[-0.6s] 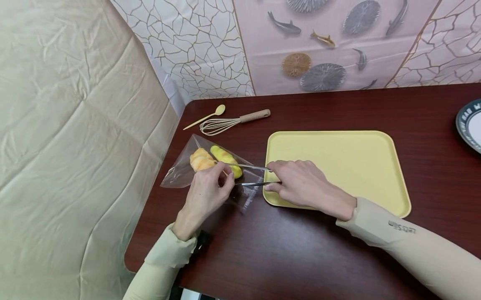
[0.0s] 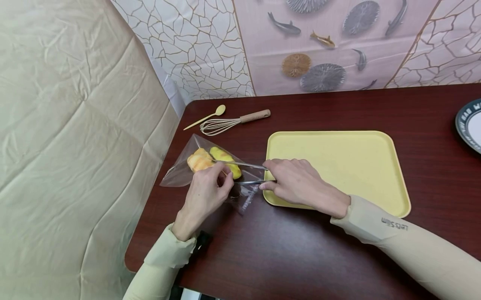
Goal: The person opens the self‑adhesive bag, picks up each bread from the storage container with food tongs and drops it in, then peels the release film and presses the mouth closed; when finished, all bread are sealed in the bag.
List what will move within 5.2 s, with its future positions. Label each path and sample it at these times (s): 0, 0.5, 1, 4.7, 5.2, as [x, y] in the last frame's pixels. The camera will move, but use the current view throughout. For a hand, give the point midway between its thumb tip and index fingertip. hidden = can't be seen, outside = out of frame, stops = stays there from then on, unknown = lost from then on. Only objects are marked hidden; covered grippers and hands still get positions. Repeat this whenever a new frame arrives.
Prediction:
metal food tongs: [250, 173] [251, 176] [265, 180] hidden [448, 190]
right hand: [270, 181] [268, 182] [282, 185] unknown

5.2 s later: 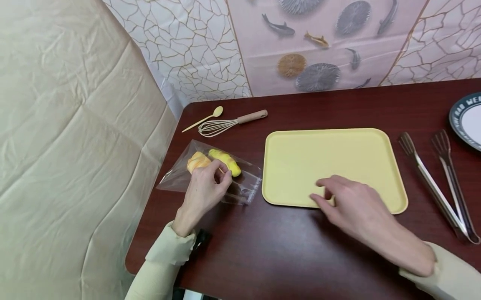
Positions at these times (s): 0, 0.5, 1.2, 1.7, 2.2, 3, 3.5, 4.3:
clear self-adhesive plastic bag: [209, 173] [209, 173] [208, 172] [209, 173] [217, 176] [222, 174] [222, 175] [218, 177]
left hand: [232, 175] [231, 174] [230, 173] [231, 170] [230, 149] [258, 157] [254, 164] [240, 149]
right hand: [318, 192] [249, 203] [228, 201] [230, 199] [234, 202] [234, 205] [234, 206] [242, 205]

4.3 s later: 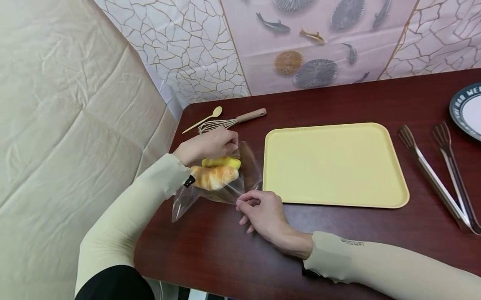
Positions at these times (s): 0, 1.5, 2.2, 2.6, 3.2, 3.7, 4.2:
clear self-adhesive plastic bag: [217, 176] [226, 173] [219, 170] [214, 173] [225, 168] stops
golden ridged long bread: [215, 177] [237, 178] [234, 174] [229, 177] [241, 178] [242, 179] [241, 183]
yellow long bread: [222, 163] [214, 173] [206, 180] [198, 187] [212, 190] stops
golden croissant bread: hidden [219, 192] [219, 169] [212, 172] [225, 177] stops
left hand: [239, 148] [196, 150] [176, 155] [168, 161] [190, 144] stops
right hand: [241, 203] [273, 148] [262, 155] [260, 155] [269, 146] [269, 144] [276, 144]

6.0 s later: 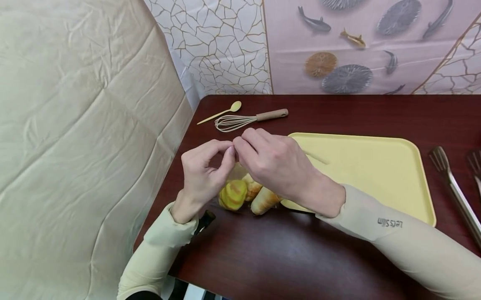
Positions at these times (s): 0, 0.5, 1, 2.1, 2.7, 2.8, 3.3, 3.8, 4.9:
clear self-adhesive plastic bag: [248, 183] [249, 184] [250, 184] [253, 178] [253, 180] [253, 180] [254, 177] [252, 174] [245, 172]
golden ridged long bread: [265, 200] [267, 198] [269, 199] [270, 197] [271, 198] [271, 197] [273, 191] [269, 187] [259, 182]
golden croissant bread: [251, 187] [254, 185] [256, 184] [257, 181] [258, 183] [258, 183] [257, 182] [253, 180] [242, 177]
thin clear release film strip: hidden hidden hidden [256, 145] [257, 147] [258, 147] [285, 146] [324, 147] [363, 155]
left hand: [239, 149] [244, 149] [248, 147] [245, 147] [249, 148] [248, 148] [240, 145] [227, 140] [213, 138]
right hand: [247, 145] [254, 143] [255, 144] [266, 147] [259, 146] [263, 145] [288, 146] [320, 147] [399, 155]

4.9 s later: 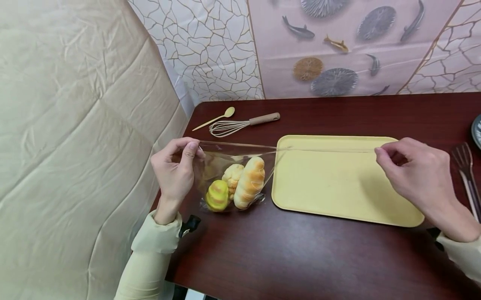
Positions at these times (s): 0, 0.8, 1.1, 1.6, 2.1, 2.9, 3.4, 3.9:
clear self-adhesive plastic bag: [236, 173] [235, 173] [233, 172] [233, 172] [231, 171] [233, 173] [233, 178] [237, 183]
thin clear release film strip: [331, 150] [331, 147] [342, 162] [333, 160] stops
left hand: [204, 142] [206, 144] [205, 144] [203, 143] [202, 146] [204, 152] [201, 152] [200, 164]
right hand: [382, 152] [386, 143] [386, 148] [338, 148] [274, 154] [276, 153] [278, 160] [288, 173]

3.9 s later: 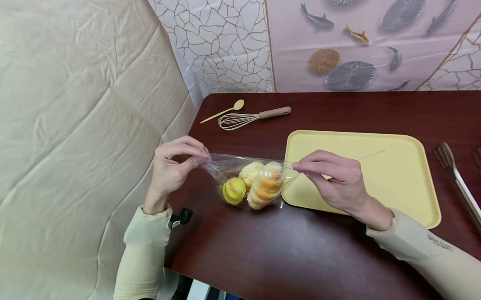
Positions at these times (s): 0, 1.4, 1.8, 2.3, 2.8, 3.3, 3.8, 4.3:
clear self-adhesive plastic bag: [250, 178] [251, 178] [248, 179] [251, 182] [252, 188] [251, 184] [250, 183] [250, 177]
golden ridged long bread: [265, 185] [267, 182] [264, 184] [265, 186] [260, 194] [263, 188] [266, 186] [264, 178]
yellow long bread: [234, 191] [236, 192] [233, 192] [236, 195] [235, 202] [233, 195] [233, 193] [234, 189]
left hand: [211, 157] [219, 159] [218, 159] [253, 169] [262, 175] [240, 177] [227, 172] [216, 164]
right hand: [303, 170] [307, 160] [286, 169] [283, 174] [276, 182] [284, 181] [291, 181] [294, 165]

